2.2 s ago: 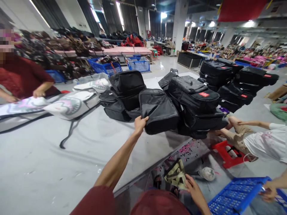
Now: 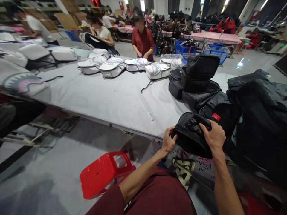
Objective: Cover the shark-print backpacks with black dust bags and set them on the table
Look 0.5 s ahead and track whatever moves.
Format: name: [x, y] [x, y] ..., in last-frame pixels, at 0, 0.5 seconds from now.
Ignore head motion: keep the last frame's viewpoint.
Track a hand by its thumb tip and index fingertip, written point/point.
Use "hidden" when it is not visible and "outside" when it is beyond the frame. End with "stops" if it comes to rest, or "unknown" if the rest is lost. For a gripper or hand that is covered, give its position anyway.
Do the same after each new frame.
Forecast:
blue shark-print backpack with black lining: [193, 135] [189, 129]
left hand: [177, 134]/[175, 129] [186, 138]/[189, 135]

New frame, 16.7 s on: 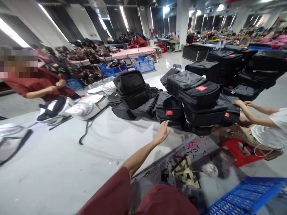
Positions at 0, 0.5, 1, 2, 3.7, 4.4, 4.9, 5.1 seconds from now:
white backpack with black lining and red label: [170, 107] [168, 109] [166, 155] [154, 137] [170, 150] [155, 191] [184, 205] [200, 190]
left hand: [170, 131]/[168, 121] [165, 125]/[167, 122] [166, 172]/[168, 163] unknown

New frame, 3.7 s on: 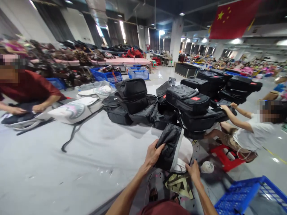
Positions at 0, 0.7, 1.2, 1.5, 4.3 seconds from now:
white backpack with black lining and red label: [174, 149] [168, 179] [192, 192] [203, 180] [204, 172]
left hand: [165, 144]/[162, 147] [174, 158]/[176, 141] [196, 178]/[204, 164] [205, 166]/[209, 161] [189, 157]/[186, 164]
right hand: [186, 161]/[189, 160] [186, 164]/[183, 162] [216, 191]/[214, 192] [221, 180]/[220, 187] [226, 169]/[222, 175]

